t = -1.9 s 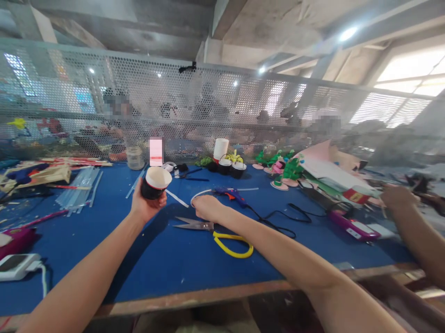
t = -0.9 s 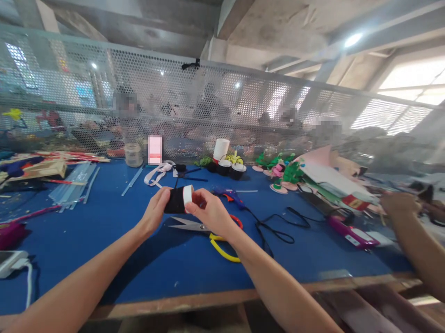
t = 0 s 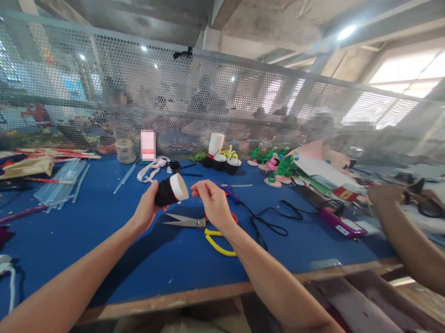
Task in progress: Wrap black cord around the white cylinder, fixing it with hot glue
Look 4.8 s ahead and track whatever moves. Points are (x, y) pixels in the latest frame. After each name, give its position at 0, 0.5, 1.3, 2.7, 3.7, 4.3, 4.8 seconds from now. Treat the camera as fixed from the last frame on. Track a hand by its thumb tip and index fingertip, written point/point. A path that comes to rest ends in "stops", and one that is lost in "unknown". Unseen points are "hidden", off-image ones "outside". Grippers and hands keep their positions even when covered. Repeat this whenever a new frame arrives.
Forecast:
white cylinder wrapped with black cord: (173, 196) (171, 194) (183, 186) (190, 189) (175, 200) (176, 225) (171, 211)
right hand: (195, 186)/(191, 191) (190, 191)/(187, 195) (191, 190)/(194, 199) (194, 190)/(192, 194) (190, 193)/(186, 198) (184, 200)/(178, 201) (183, 198)/(189, 216)

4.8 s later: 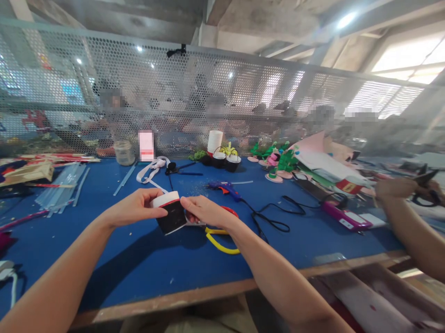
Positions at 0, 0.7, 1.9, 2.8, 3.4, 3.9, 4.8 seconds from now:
white cylinder wrapped with black cord: (170, 212) (170, 195) (173, 194) (139, 173) (151, 179) (157, 183) (162, 189)
left hand: (168, 211)/(165, 208) (169, 194)/(165, 193) (176, 204)/(179, 199) (137, 173)/(135, 171) (153, 182)/(152, 177) (160, 188)/(159, 185) (163, 194)/(165, 194)
right hand: (181, 198)/(188, 216) (181, 217)/(188, 227) (182, 202)/(184, 205) (187, 209)/(184, 213) (188, 191)/(190, 198) (201, 178)/(205, 189) (229, 193)/(229, 194)

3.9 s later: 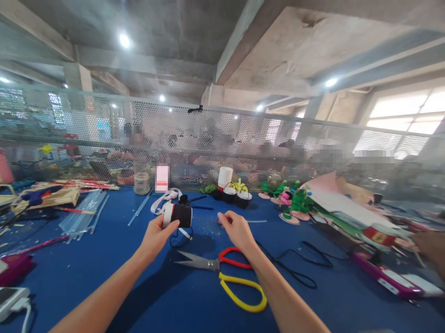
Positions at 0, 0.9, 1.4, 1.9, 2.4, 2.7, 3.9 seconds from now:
white cylinder wrapped with black cord: (178, 216) (182, 222) (184, 225) (190, 231) (194, 238) stops
blue hot glue gun: (243, 228) (243, 228) (238, 214) (231, 206) (226, 222) (223, 232) (218, 239)
left hand: (181, 221)/(180, 217) (183, 227)/(183, 227) (185, 231)/(187, 230) (190, 238)/(192, 237) (194, 244)/(198, 240) (193, 242)/(197, 239) (193, 243)/(195, 239)
right hand: (218, 214)/(222, 226) (246, 232)/(246, 234) (245, 224)/(245, 221) (229, 224)/(227, 217) (217, 237)/(215, 237) (213, 241)/(212, 244) (214, 246)/(220, 254)

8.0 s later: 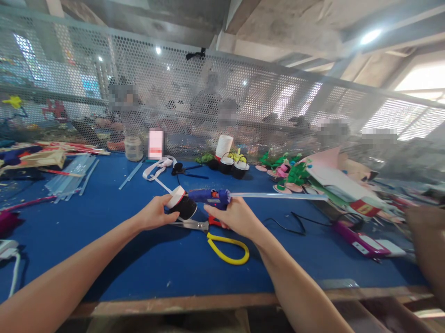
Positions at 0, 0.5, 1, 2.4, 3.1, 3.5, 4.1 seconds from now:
white cylinder wrapped with black cord: (181, 203) (182, 204) (182, 203) (181, 201) (177, 189) (177, 184) (189, 204)
blue hot glue gun: (213, 198) (214, 198) (215, 197) (223, 183) (214, 192) (228, 194) (228, 194)
left hand: (178, 213)/(182, 207) (178, 215)/(183, 209) (178, 213)/(182, 209) (177, 211)/(181, 204) (178, 195)/(179, 190) (178, 192)/(177, 188) (186, 213)/(190, 208)
right hand: (207, 206)/(210, 215) (207, 206)/(212, 214) (208, 207)/(214, 215) (216, 191)/(221, 195) (214, 190)/(214, 195) (175, 207)/(175, 213) (203, 190)/(201, 197)

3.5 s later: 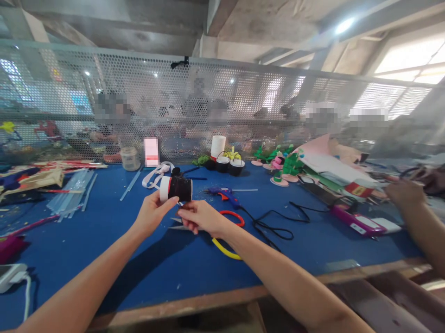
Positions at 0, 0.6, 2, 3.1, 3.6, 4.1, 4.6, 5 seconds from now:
white cylinder wrapped with black cord: (176, 190) (190, 208) (189, 214) (189, 215) (188, 215) (186, 215) (175, 193) (182, 199)
left hand: (178, 197)/(177, 194) (188, 216)/(191, 212) (189, 223)/(193, 215) (189, 219)/(192, 214) (189, 219)/(192, 213) (185, 213)/(189, 213) (172, 197)/(175, 196) (178, 205)/(180, 204)
right hand: (177, 212)/(178, 218) (201, 193)/(200, 200) (197, 197)/(200, 202) (193, 201)/(195, 207) (192, 202)/(193, 207) (191, 205)/(191, 208) (198, 211)/(198, 218) (229, 198)/(228, 198)

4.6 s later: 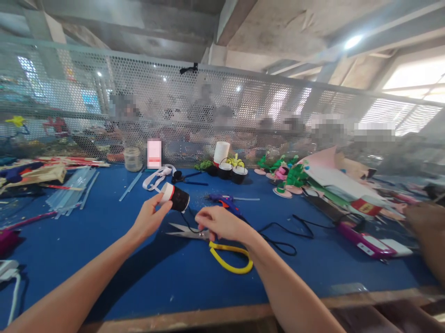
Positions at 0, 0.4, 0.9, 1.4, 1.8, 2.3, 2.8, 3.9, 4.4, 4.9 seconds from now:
white cylinder wrapped with black cord: (175, 197) (182, 204) (184, 211) stops
blue hot glue gun: (225, 202) (224, 201) (227, 177) (210, 203) (208, 212) (205, 216) (208, 211) (210, 208) (209, 212) (211, 208)
left hand: (172, 201)/(175, 200) (178, 210)/(180, 209) (181, 213)/(185, 211) (181, 213)/(184, 212) (180, 213)/(183, 213) (180, 213)/(183, 212) stops
right hand: (198, 218)/(197, 225) (231, 206)/(230, 206) (219, 191)/(221, 191) (206, 215)/(209, 217) (204, 218)/(204, 220) (203, 219)/(206, 223) (205, 217)/(206, 221) (207, 216)/(210, 222) (206, 219)/(210, 225) (209, 216)/(214, 224)

